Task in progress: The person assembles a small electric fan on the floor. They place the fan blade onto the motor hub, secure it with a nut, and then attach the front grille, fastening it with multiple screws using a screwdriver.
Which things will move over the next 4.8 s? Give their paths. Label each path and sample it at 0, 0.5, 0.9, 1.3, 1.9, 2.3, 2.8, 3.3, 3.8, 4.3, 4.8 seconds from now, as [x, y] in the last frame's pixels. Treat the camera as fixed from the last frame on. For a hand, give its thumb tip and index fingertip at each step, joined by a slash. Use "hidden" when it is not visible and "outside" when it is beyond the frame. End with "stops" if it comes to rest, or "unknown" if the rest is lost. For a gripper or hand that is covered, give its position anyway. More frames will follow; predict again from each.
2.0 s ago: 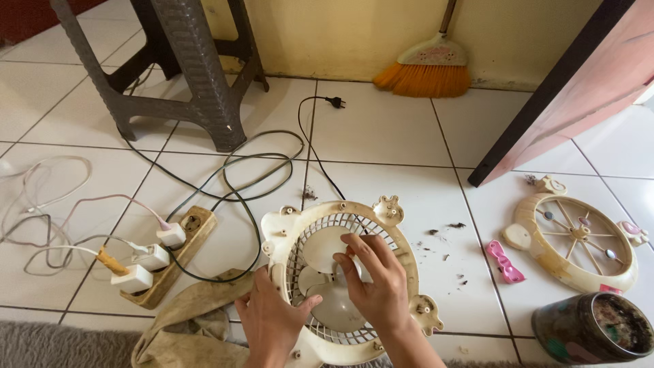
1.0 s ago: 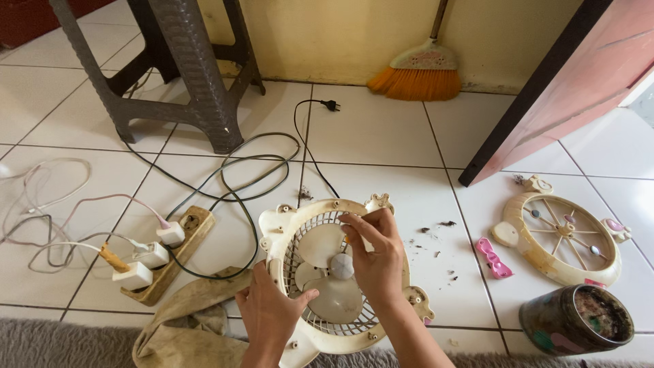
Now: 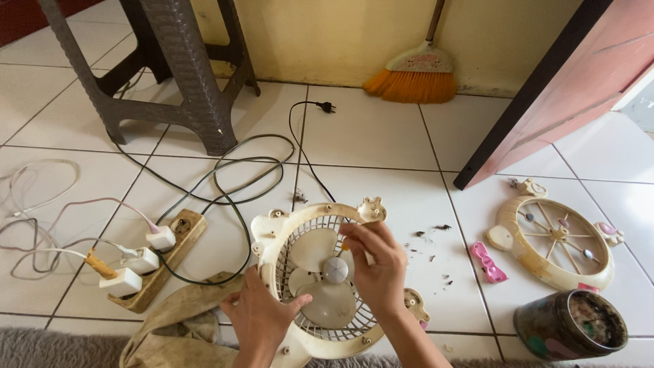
left hand: [310, 300]/[255, 268] [309, 301]/[259, 272] [310, 300]/[259, 272] [310, 298]/[257, 272] [308, 298]/[258, 273] [310, 301]/[262, 269] [309, 302]/[260, 273] [310, 302]/[258, 277] [308, 300]/[253, 273] [313, 305]/[255, 264] [315, 300]/[243, 239]
right hand: [353, 240]/[346, 225] [339, 248]/[329, 230] [337, 234]/[338, 215] [351, 234]/[339, 218] [353, 236]/[339, 219] [357, 236]/[345, 210] [355, 229]/[362, 219] [323, 249]/[326, 231] [345, 239]/[344, 220] [327, 250]/[356, 219] [341, 234]/[346, 214]

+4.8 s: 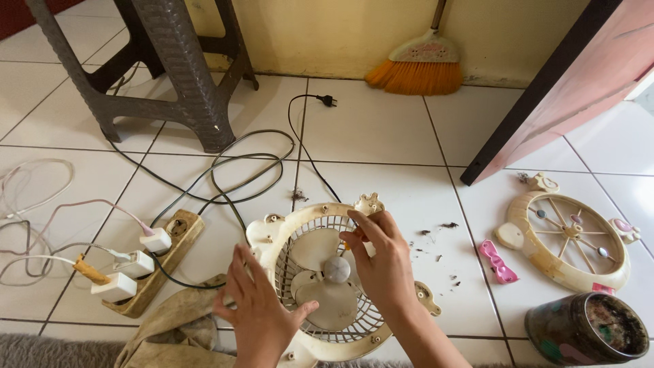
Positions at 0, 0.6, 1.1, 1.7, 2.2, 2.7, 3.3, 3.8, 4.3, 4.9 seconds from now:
orange-handled screwdriver: [349, 243] [349, 235] [350, 230] hidden hidden hidden [348, 233] [344, 234] [339, 234] [339, 231]
left hand: [319, 303]/[242, 241] [354, 242]/[349, 231] [349, 239]/[352, 229] [334, 243]/[336, 230] [326, 241]/[335, 234] [339, 246]/[337, 237] [351, 245]/[351, 235] [336, 235]/[343, 224] [345, 235]/[339, 223] [350, 238]/[345, 222]
right hand: [345, 235]/[350, 213] [352, 219]/[352, 211] [351, 225]/[356, 213] [333, 235]/[319, 221] [333, 232]/[323, 212] [339, 234]/[332, 219] [356, 231]/[350, 215] [340, 228]/[334, 216] [347, 223]/[340, 209] [343, 222]/[335, 204]

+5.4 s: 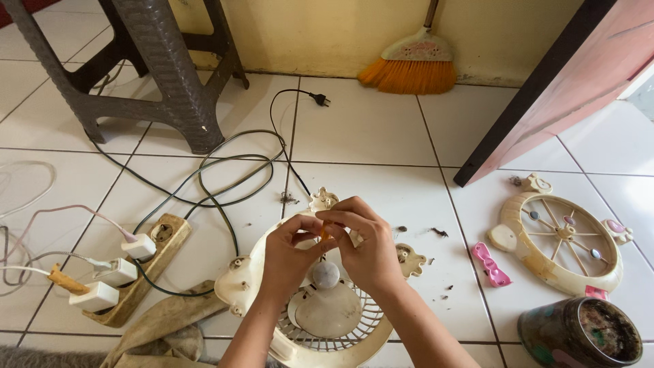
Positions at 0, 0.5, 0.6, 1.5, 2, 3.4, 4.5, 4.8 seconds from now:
orange-handled screwdriver: [325, 235] [323, 238] [324, 239] [321, 233] [385, 213] [384, 277] [362, 268] [344, 270]
left hand: [334, 239]/[326, 228] [333, 242]/[334, 226] [324, 239]/[330, 228] [326, 244]/[319, 230] [337, 303]/[315, 239] [294, 279]/[327, 259] [299, 287]/[322, 258] [297, 287]/[323, 257]
right hand: [333, 226]/[321, 214] [333, 224]/[320, 215] [334, 228]/[316, 218] [317, 240]/[312, 219] [412, 186]/[403, 189] [401, 266]/[397, 264] [353, 264]/[356, 260] [345, 271]/[341, 257]

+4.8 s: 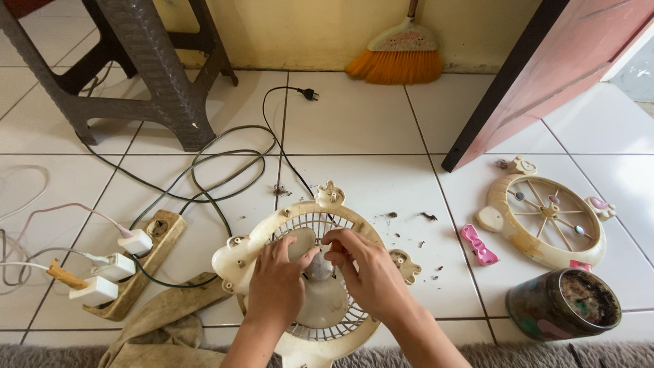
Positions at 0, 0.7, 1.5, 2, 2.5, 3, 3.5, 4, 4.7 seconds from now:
white three-blade fan propeller: [319, 271] [330, 281] [322, 280] stops
left hand: [290, 275]/[315, 245] [354, 264]/[360, 246] [342, 261]/[345, 239] [328, 266]/[334, 247] [328, 260]/[339, 248] [329, 262]/[333, 250] [324, 262]/[330, 256] [332, 272]/[331, 261] [337, 266]/[337, 251]
right hand: [334, 256]/[330, 243] [349, 259]/[355, 243] [344, 251]/[345, 238] [332, 253]/[330, 241] [336, 248]/[340, 232] [327, 248]/[336, 233] [321, 248]/[323, 230] [318, 250]/[322, 243] [340, 251]/[336, 233]

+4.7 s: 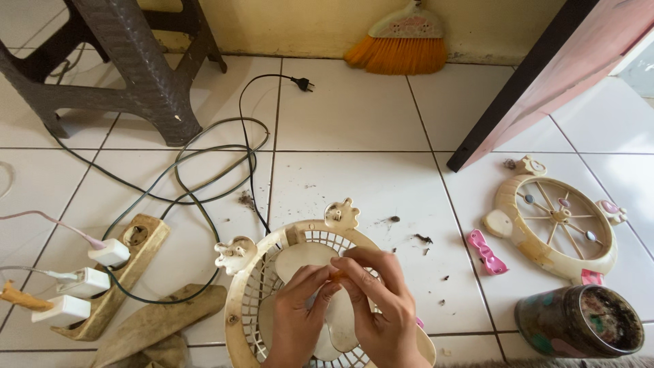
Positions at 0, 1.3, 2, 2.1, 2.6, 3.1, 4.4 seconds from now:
orange-handled screwdriver: [336, 276] [325, 275] [340, 282] [338, 282] [338, 282] [330, 271] [329, 261]
left hand: [337, 285]/[336, 267] [325, 282]/[330, 260] [338, 290]/[337, 282] [337, 288]/[335, 276] [337, 285]/[331, 269] [324, 284]/[328, 262] [330, 276]/[326, 263]
right hand: [342, 275]/[338, 257] [332, 271]/[325, 254] [327, 279]/[349, 264] [326, 280]/[339, 267] [329, 283]/[335, 258] [336, 278]/[327, 255] [335, 262]/[335, 241]

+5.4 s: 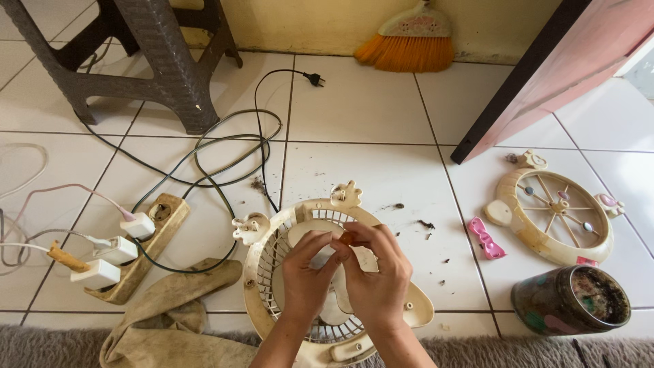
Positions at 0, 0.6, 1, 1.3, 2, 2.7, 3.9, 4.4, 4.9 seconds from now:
orange-handled screwdriver: [345, 239] [341, 241] [394, 255] [424, 264] [475, 278] [466, 310] stops
white three-blade fan propeller: [328, 274] [328, 274] [328, 274] [328, 274] [323, 271] [325, 275] [326, 276] [323, 277] [318, 286]
left hand: [346, 250]/[340, 235] [338, 257]/[336, 238] [338, 257]/[334, 239] [340, 254]/[335, 245] [322, 309]/[293, 259] [325, 305]/[305, 269] [320, 307]/[304, 259] [317, 312]/[300, 257] [277, 275]/[256, 243]
right hand: [339, 241]/[348, 224] [340, 245]/[334, 223] [335, 245]/[337, 233] [333, 246]/[322, 234] [518, 284]/[518, 283] [377, 289]/[386, 266] [334, 326]/[352, 260] [326, 327]/[350, 253] [320, 305]/[306, 271]

